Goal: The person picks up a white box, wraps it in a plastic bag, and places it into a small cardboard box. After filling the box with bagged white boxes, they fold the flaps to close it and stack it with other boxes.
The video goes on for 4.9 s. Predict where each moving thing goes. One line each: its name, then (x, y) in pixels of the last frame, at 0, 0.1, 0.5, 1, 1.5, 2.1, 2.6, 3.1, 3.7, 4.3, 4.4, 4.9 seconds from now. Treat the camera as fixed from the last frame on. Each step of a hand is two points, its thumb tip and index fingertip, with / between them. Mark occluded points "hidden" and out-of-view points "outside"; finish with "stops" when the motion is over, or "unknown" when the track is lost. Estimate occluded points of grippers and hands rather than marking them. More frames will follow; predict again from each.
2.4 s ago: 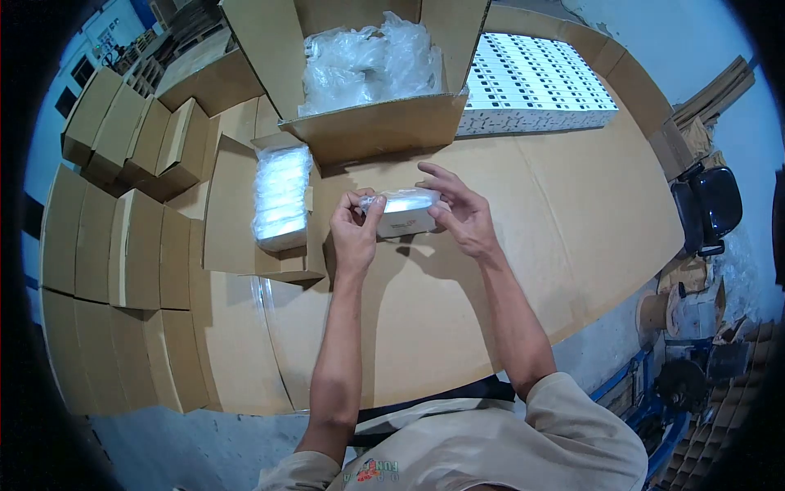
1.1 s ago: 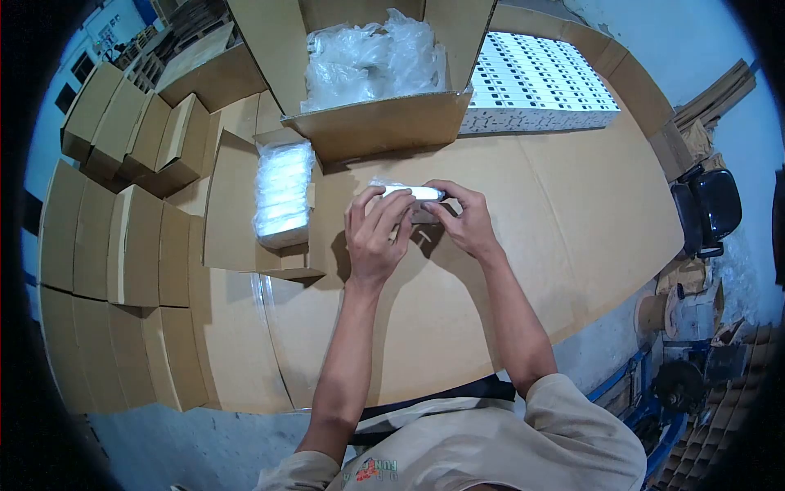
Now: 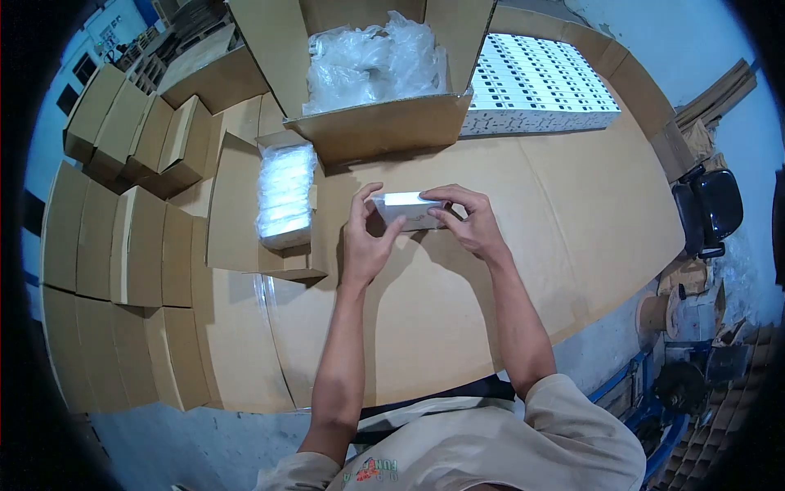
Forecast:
white box wrapped in clear plastic: (410, 211) (409, 210) (386, 200) (289, 217) (279, 233) (279, 237) (281, 240) stops
small white box with logo: (487, 122) (487, 122) (487, 122) (487, 122) (487, 122) (487, 122) (487, 122) (487, 122) (487, 122) (481, 124) (484, 126) (488, 139)
left hand: (403, 221)/(380, 186) (405, 231)/(369, 191) (391, 314)/(369, 276) (378, 349)/(362, 316) (374, 345)/(359, 315) (373, 346)/(361, 316) (375, 340)/(362, 311) (407, 256)/(399, 227) (411, 193)/(404, 168) stops
right hand: (432, 214)/(424, 196) (432, 213)/(425, 194) (415, 210)/(417, 186) (321, 231)/(324, 206) (313, 243)/(297, 228) (301, 240)/(294, 232) (299, 244)/(297, 230) (459, 182)/(462, 142) (473, 136)/(480, 101) (492, 139)/(483, 117) (494, 140)/(484, 120) (499, 149)/(495, 128)

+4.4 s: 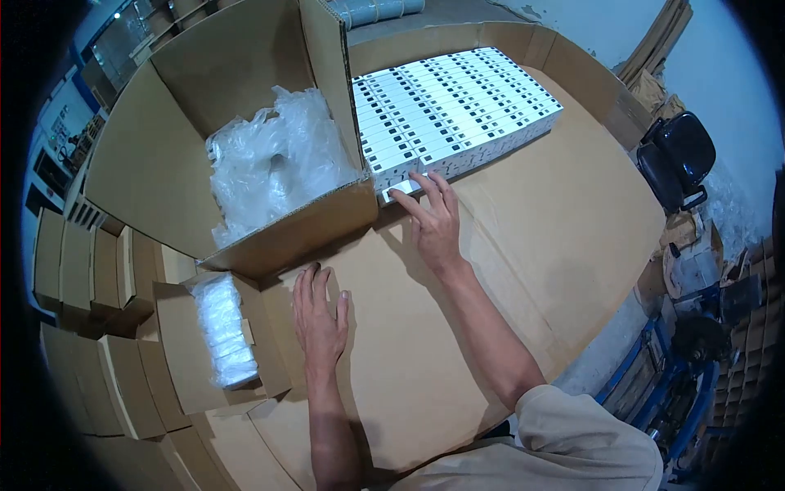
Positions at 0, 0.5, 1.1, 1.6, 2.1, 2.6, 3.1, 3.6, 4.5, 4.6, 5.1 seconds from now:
small white box with logo: (404, 191) (409, 208) (349, 285) (326, 277) (329, 284) (327, 288) stops
clear plastic bag: hidden hidden hidden hidden hidden hidden hidden (258, 188) (209, 165) (223, 207) (335, 339)
left hand: (343, 297)/(327, 272) (340, 298)/(326, 276) (305, 298)/(315, 283) (312, 302)/(296, 278) (315, 304)/(306, 287) (317, 310)/(290, 280) (260, 217)/(249, 201) (251, 198)/(247, 182) (164, 134)/(189, 131) (165, 176)/(195, 167) (298, 324)/(315, 328)
right hand: (415, 210)/(397, 193) (422, 221)/(410, 200) (361, 293)/(350, 272) (350, 288)/(355, 266) (355, 290)/(353, 263) (365, 293)/(352, 255) (377, 286)/(364, 250) (375, 287)/(364, 252) (378, 284)/(372, 254) (382, 284)/(379, 257) (347, 359)/(347, 342)

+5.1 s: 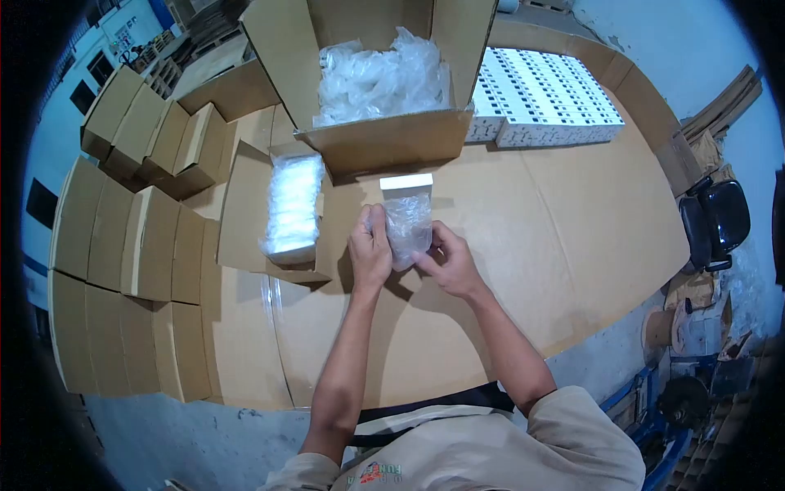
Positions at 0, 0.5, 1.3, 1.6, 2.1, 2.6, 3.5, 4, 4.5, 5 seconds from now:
clear plastic bag: (405, 231) (406, 242) (427, 223) (430, 224) (407, 243) (412, 244) (413, 244) (414, 246) (411, 254) (411, 253)
left hand: (377, 207)/(386, 221) (366, 207)/(372, 230) (414, 235)/(413, 236) (407, 235)/(405, 240) (378, 217)/(385, 225) (378, 214)/(384, 216) (419, 235)/(395, 212) (414, 236)/(395, 214) (418, 242)/(406, 221) (419, 245)/(409, 215)
right hand: (411, 249)/(414, 236) (423, 255)/(436, 268) (459, 205)/(459, 215) (462, 208)/(463, 217) (431, 225)/(435, 228) (445, 209)/(436, 222) (448, 207)/(448, 203) (426, 235)/(430, 226) (416, 246)/(415, 230) (409, 238)/(404, 220)

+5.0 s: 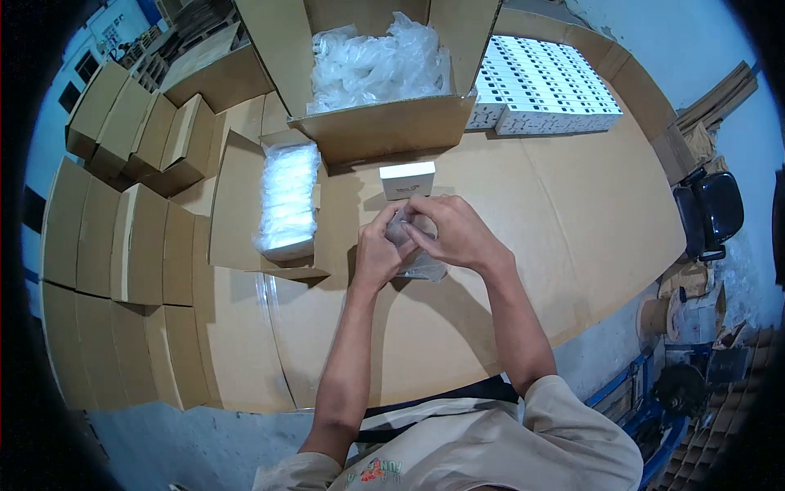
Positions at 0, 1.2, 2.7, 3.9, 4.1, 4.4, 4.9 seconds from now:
small white box with logo: (407, 180) (407, 180) (426, 160) (425, 185) (423, 189) (410, 187) (406, 191)
clear plastic bag: (415, 245) (415, 222) (409, 223) (412, 226) (413, 230) (405, 224) (404, 224)
left hand: (422, 236)/(411, 205) (418, 235)/(408, 226) (413, 229)/(402, 219) (414, 225)/(401, 203) (398, 210)/(397, 202) (386, 200)/(387, 197) (383, 199)/(387, 198)
right hand: (413, 230)/(407, 211) (452, 173)/(447, 155) (453, 169)/(462, 161) (447, 177)/(452, 165) (445, 180)/(449, 168) (430, 201)/(434, 165) (425, 210)/(427, 167)

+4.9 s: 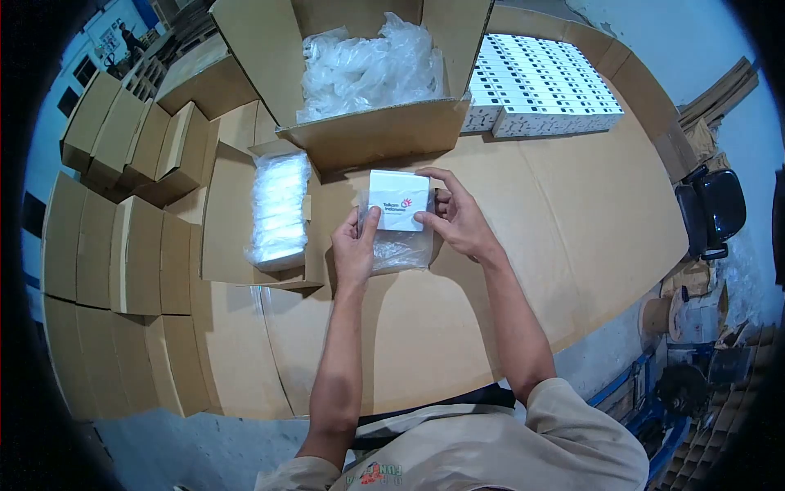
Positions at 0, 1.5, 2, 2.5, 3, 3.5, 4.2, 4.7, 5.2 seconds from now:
small white box with logo: (397, 201) (392, 224) (395, 225) (398, 219) stops
clear plastic bag: (396, 234) (392, 221) (394, 222) stops
left hand: (374, 209)/(380, 207) (349, 204)/(367, 196) (378, 208)/(380, 197) (380, 214)/(382, 213) (379, 208)/(367, 217) (380, 206)/(370, 214) (381, 207)/(370, 205) (398, 226)/(398, 219) (392, 222)/(383, 204)
right hand: (417, 220)/(419, 175) (410, 206)/(420, 166) (408, 219)/(407, 201) (412, 218)/(405, 203) (416, 206)/(431, 209) (420, 223)/(410, 201) (419, 222)/(412, 202) (420, 220)/(415, 203) (420, 219)/(417, 193)

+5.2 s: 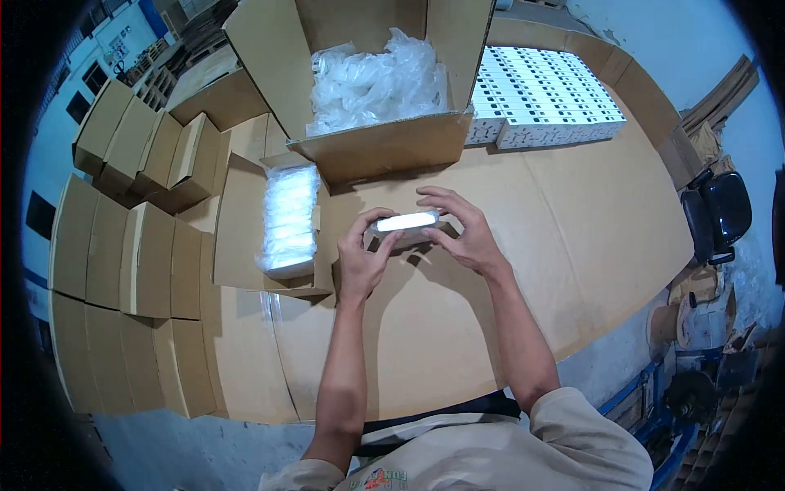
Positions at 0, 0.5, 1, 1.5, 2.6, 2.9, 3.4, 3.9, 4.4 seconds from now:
small white box with logo: (406, 230) (406, 225) (347, 227) (285, 272) (279, 282) (283, 283) stops
clear plastic bag: (406, 230) (404, 226) (344, 224) (283, 272) (279, 280) (282, 281) stops
left hand: (399, 232)/(390, 214) (396, 251)/(360, 221) (377, 359)/(367, 333) (369, 359)/(364, 339) (368, 357)/(364, 340) (368, 357)/(363, 339) (394, 333)/(383, 306) (395, 255)/(391, 233) (396, 213)/(391, 196)
right hand: (426, 228)/(422, 204) (431, 229)/(427, 208) (382, 237)/(389, 221) (318, 279)/(300, 265) (304, 299)/(293, 285) (308, 300)/(293, 285) (325, 300)/(299, 282) (482, 179)/(482, 147) (520, 154)/(534, 118)

